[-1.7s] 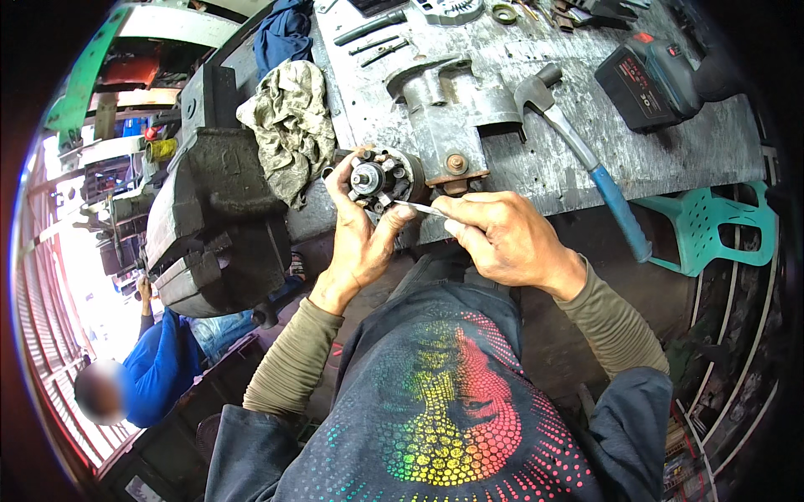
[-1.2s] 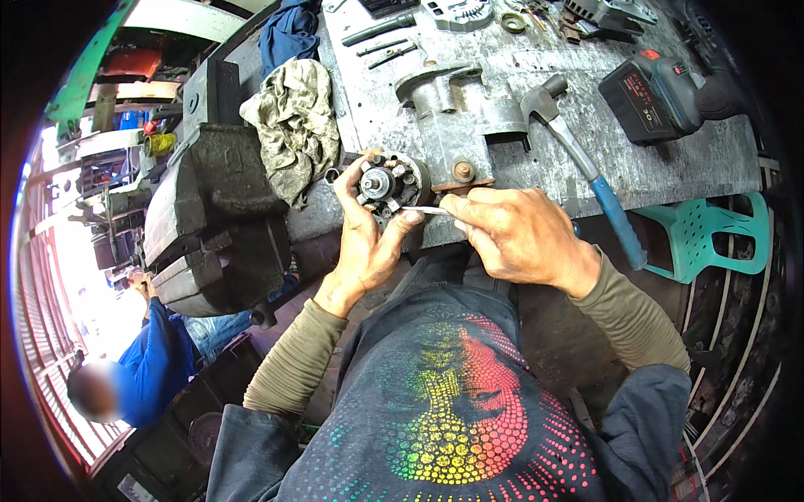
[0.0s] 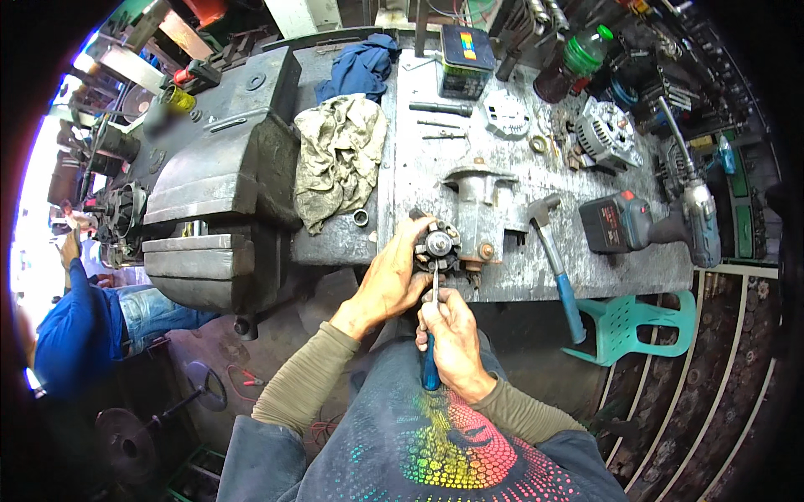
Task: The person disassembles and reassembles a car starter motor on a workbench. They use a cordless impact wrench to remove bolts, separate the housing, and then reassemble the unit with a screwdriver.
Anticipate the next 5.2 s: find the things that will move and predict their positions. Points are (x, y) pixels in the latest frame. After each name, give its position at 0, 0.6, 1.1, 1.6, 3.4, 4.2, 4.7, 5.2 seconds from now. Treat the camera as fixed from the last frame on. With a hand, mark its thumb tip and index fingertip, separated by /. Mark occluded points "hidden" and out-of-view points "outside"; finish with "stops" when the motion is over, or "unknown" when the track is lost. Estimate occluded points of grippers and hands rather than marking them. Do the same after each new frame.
blue-handled screwdriver: (432, 329) (446, 323) (449, 311) (437, 323) (437, 330) (438, 325) (436, 325) (430, 331)
right hand: (423, 306)/(423, 301) (464, 281)/(462, 259) (456, 266)/(457, 254) (456, 272)/(457, 258) (472, 252)/(463, 236) (460, 242)/(451, 226) (474, 252)/(453, 229) (440, 138)/(434, 133)

